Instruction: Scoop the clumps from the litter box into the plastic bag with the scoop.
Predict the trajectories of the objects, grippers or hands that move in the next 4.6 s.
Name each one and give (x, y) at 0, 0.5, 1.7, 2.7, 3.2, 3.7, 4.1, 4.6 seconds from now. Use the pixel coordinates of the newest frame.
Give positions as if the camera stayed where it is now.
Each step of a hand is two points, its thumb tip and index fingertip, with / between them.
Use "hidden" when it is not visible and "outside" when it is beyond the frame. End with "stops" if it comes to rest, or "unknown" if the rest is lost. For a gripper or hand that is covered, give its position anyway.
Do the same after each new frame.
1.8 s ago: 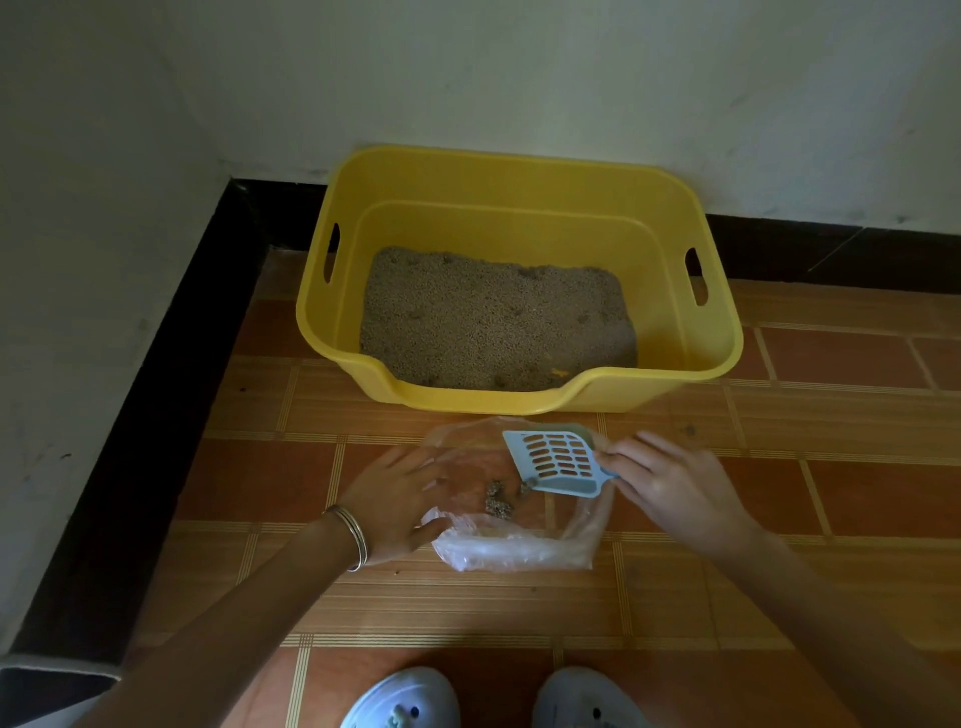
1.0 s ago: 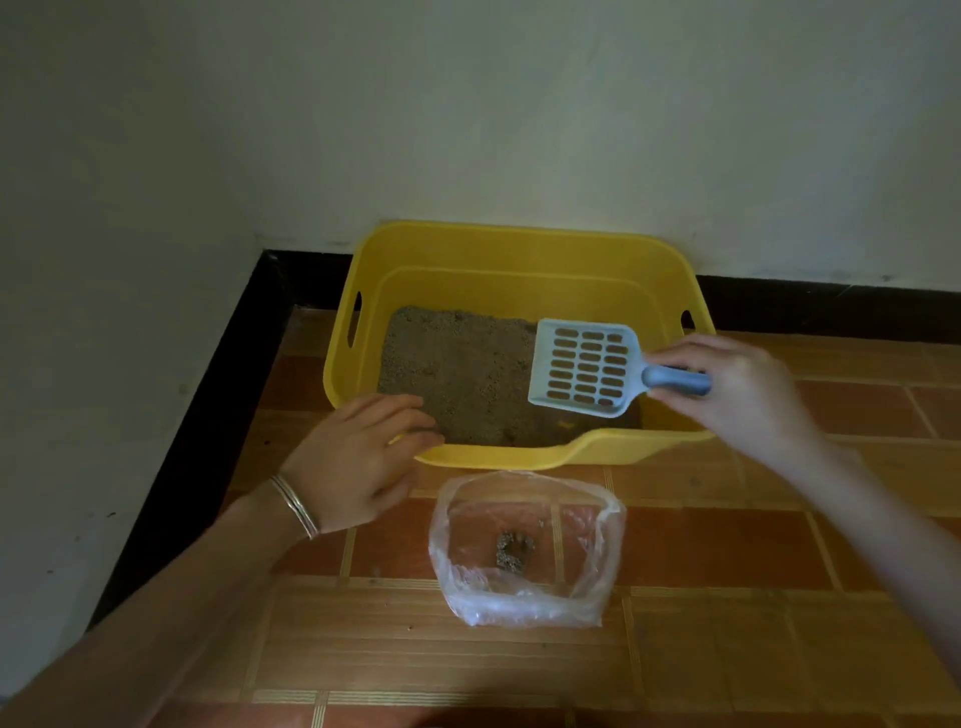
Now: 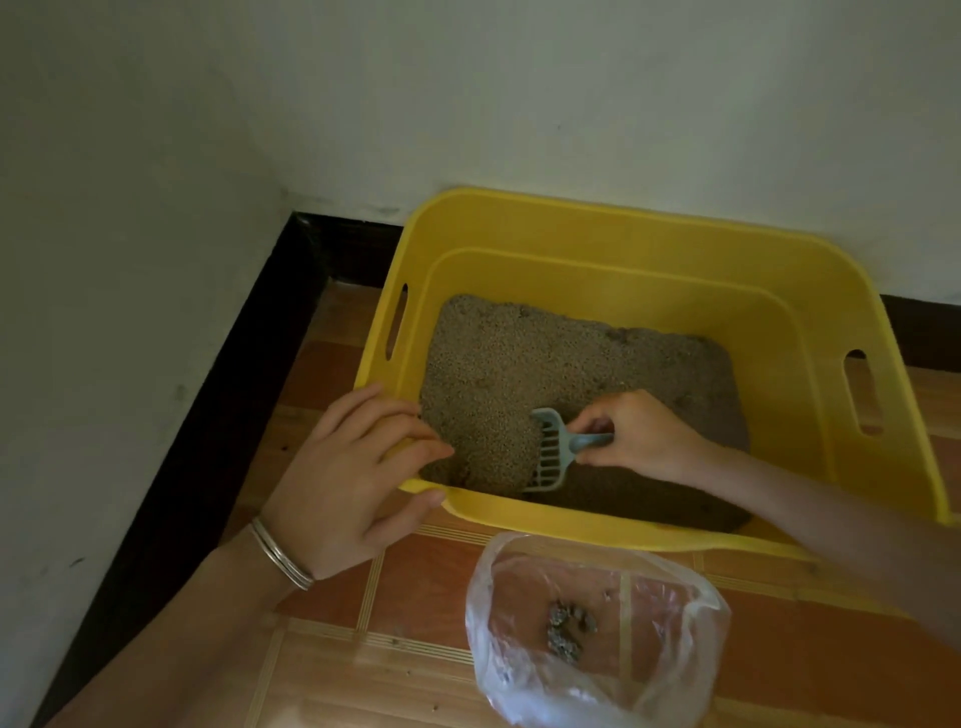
light blue litter scoop: (556, 447) (519, 437) (513, 446) (489, 434) (501, 418) (559, 387) (647, 479) (665, 650)
left hand: (444, 483)/(447, 450) (449, 483)/(450, 447) (449, 479)/(444, 424) (447, 478)/(444, 419) (448, 479)/(443, 415) (443, 480)/(438, 430) (444, 513)/(449, 473) (486, 676)/(522, 622)
right hand: (575, 459)/(563, 439) (545, 450)/(532, 425) (545, 459)/(534, 438) (519, 450)/(513, 426) (543, 443)/(535, 418) (610, 419)/(601, 384) (737, 540)/(715, 474) (738, 707)/(724, 661)

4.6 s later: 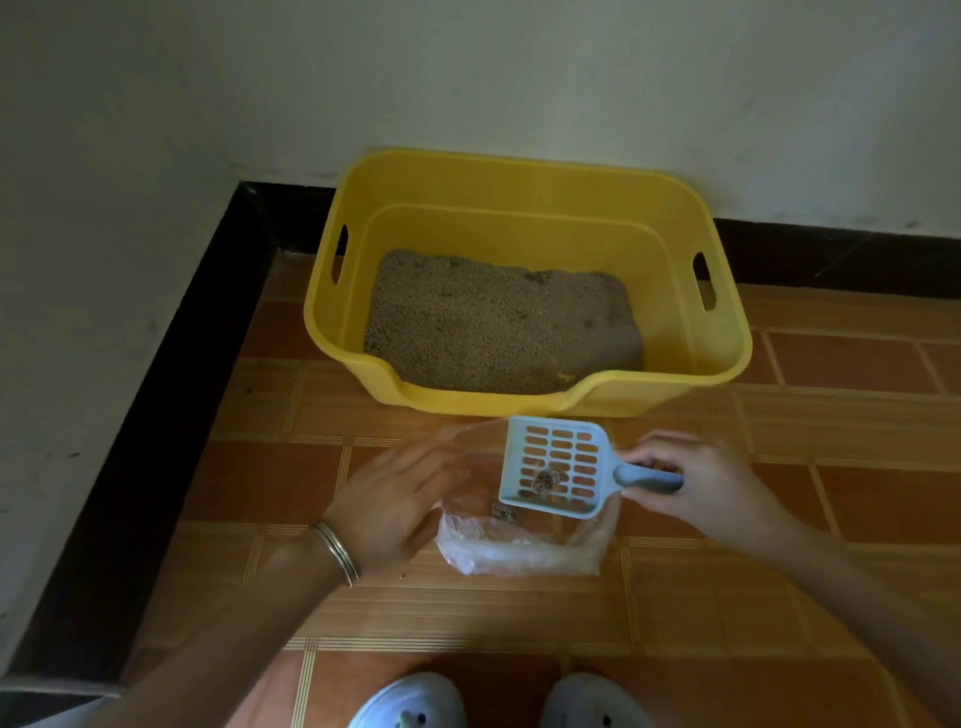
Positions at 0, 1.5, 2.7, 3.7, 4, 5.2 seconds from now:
light blue litter scoop: (571, 470) (619, 298) (508, 281) (467, 269) (490, 269) (571, 438)
left hand: (438, 515)/(464, 473) (453, 336)/(458, 302) (403, 331)/(419, 296) (400, 326)/(415, 289) (399, 323)/(414, 290) (424, 505)/(457, 469)
right hand: (623, 497)/(611, 465) (660, 316)/(656, 291) (529, 286)/(522, 271) (501, 284)/(494, 260) (526, 285)/(518, 263) (629, 465)/(613, 424)

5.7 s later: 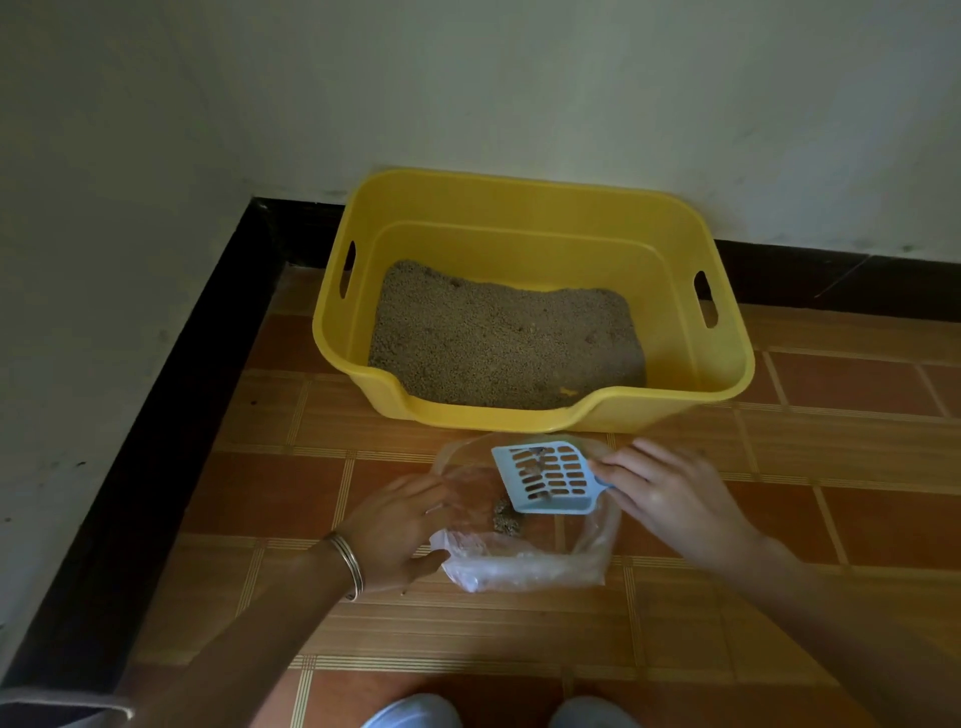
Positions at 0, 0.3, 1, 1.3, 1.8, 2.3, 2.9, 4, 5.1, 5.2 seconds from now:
light blue litter scoop: (556, 477) (564, 472) (579, 451) (606, 335) (577, 329) (518, 303) (469, 289) (506, 273) (512, 287) (523, 279)
left hand: (446, 560)/(461, 518) (442, 556)/(457, 521) (448, 522)/(473, 481) (437, 412)/(454, 371) (411, 342)/(415, 327) (403, 352)/(417, 327) (406, 368)/(424, 335) (404, 354)/(422, 326) stops
right hand: (621, 496)/(600, 472) (631, 488)/(605, 466) (646, 470)/(634, 451) (662, 363)/(656, 333) (613, 326)/(608, 315) (542, 307)/(537, 298) (484, 292)/(479, 277) (541, 284)/(534, 269) (548, 300)/(542, 285) (560, 291)/(554, 273)

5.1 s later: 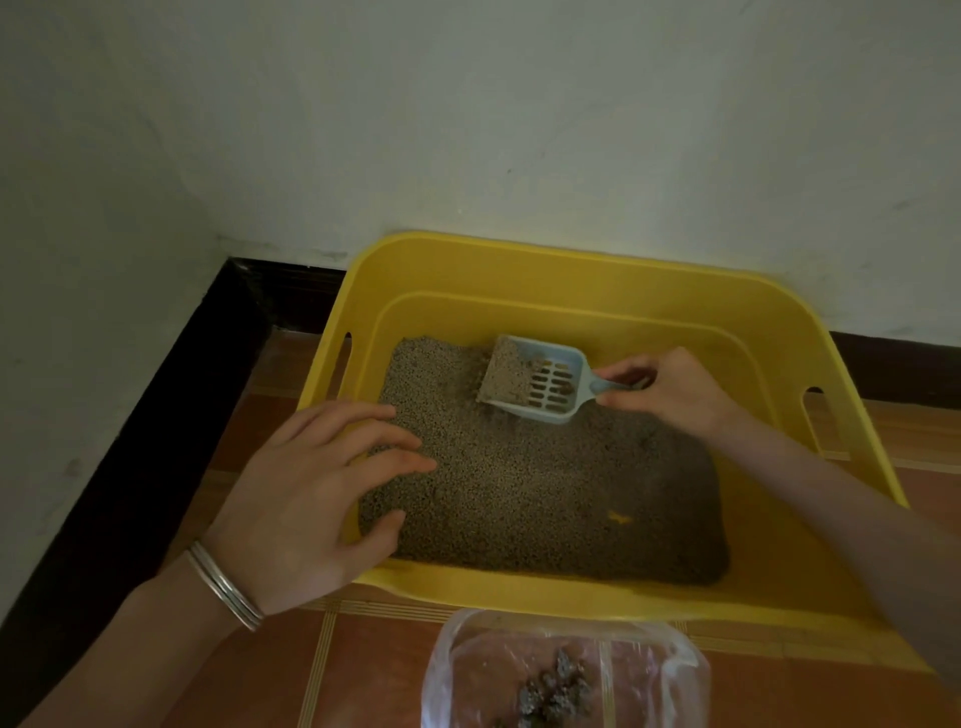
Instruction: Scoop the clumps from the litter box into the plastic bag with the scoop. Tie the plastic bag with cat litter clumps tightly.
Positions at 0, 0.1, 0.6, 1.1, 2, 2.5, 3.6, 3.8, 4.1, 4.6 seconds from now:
light blue litter scoop: (553, 381) (568, 375) (631, 396) (669, 616) (607, 685) (775, 642) (689, 545) (714, 569) stops
clear plastic bag: (565, 678) (565, 678) (565, 678) (565, 678) (565, 678) (565, 678) (565, 678) (565, 678) (565, 678) (546, 685)
left hand: (404, 512)/(432, 469) (405, 515)/(432, 469) (404, 514)/(427, 472) (415, 597)/(427, 532) outside/(462, 717) outside/(495, 703) (457, 725)/(482, 701) outside/(494, 716) outside/(470, 717) outside/(457, 698)
right hand: (600, 404)/(592, 382) (617, 395)/(609, 369) (696, 419)/(683, 390) (778, 679)/(752, 622) outside/(684, 715) outside/(896, 687) (743, 548)/(727, 495) (830, 701)/(797, 610) outside outside/(650, 662)

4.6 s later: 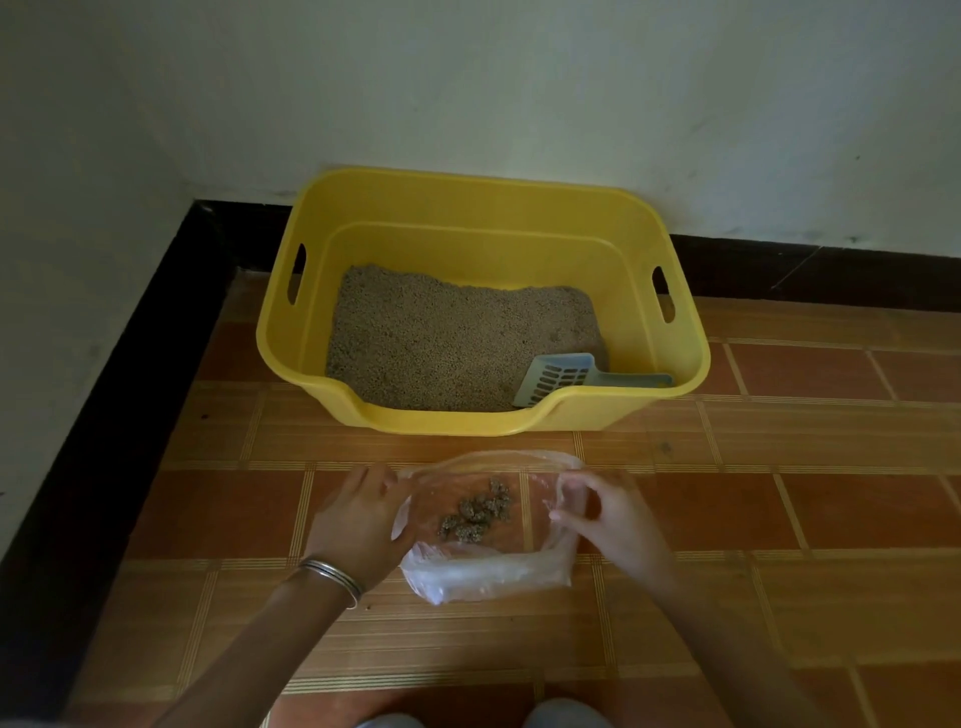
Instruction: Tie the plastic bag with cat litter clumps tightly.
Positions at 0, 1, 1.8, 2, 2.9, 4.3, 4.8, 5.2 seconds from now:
clear plastic bag: (488, 525) (487, 528) (487, 511) (486, 511) (477, 502) (480, 510) (473, 517) (469, 521)
left hand: (407, 547)/(410, 509) (398, 465)/(413, 448) (413, 509)/(416, 477) (408, 509)/(392, 481) (386, 418)/(422, 418) (440, 437)/(471, 420) (470, 458)/(472, 457) (432, 417)/(443, 428)
right hand: (547, 517)/(552, 476) (572, 460)/(568, 431) (569, 482)/(577, 443) (578, 478)/(593, 462) (563, 426)/(560, 428) (533, 442)/(526, 403) (472, 486)/(503, 461) (508, 463)/(502, 465)

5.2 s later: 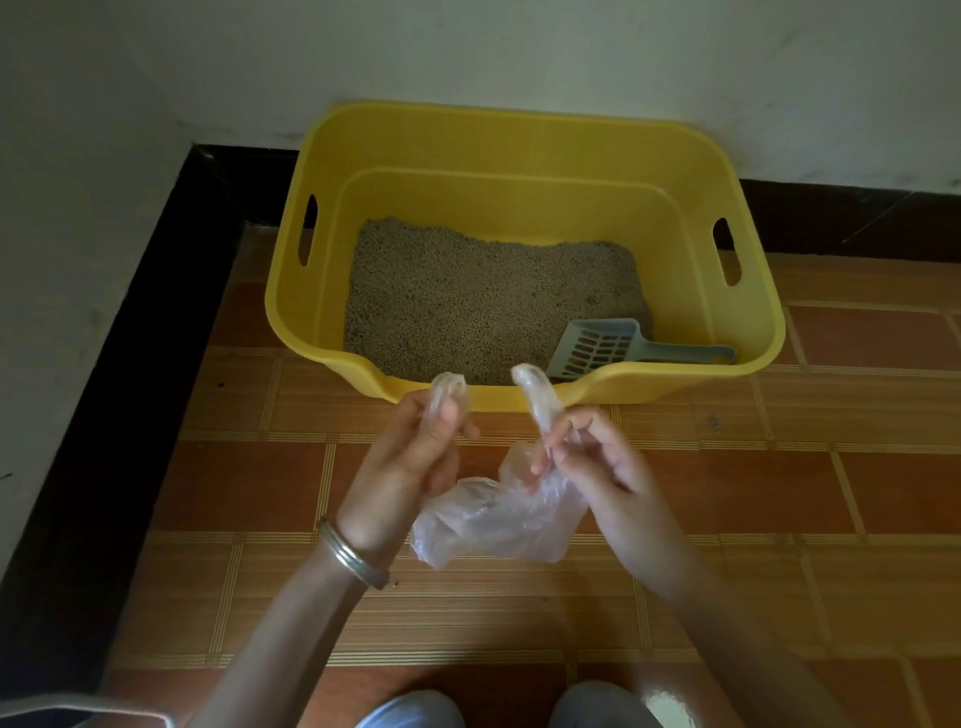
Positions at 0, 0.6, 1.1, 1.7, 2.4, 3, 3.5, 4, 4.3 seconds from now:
left hand: (467, 404)/(477, 410) (513, 454)/(527, 429) (508, 466)/(503, 457) (513, 466)/(511, 441) (468, 448)/(460, 431) (389, 493)/(397, 493) (466, 467)/(446, 462) (504, 493)/(485, 471) (518, 505)/(481, 458)
right hand: (549, 450)/(543, 453) (539, 477)/(512, 459) (542, 455)/(539, 466) (530, 478)/(559, 478) (554, 457)/(563, 455) (619, 498)/(622, 505) (594, 447)/(595, 426) (481, 517)/(505, 466) (494, 498)/(509, 475)

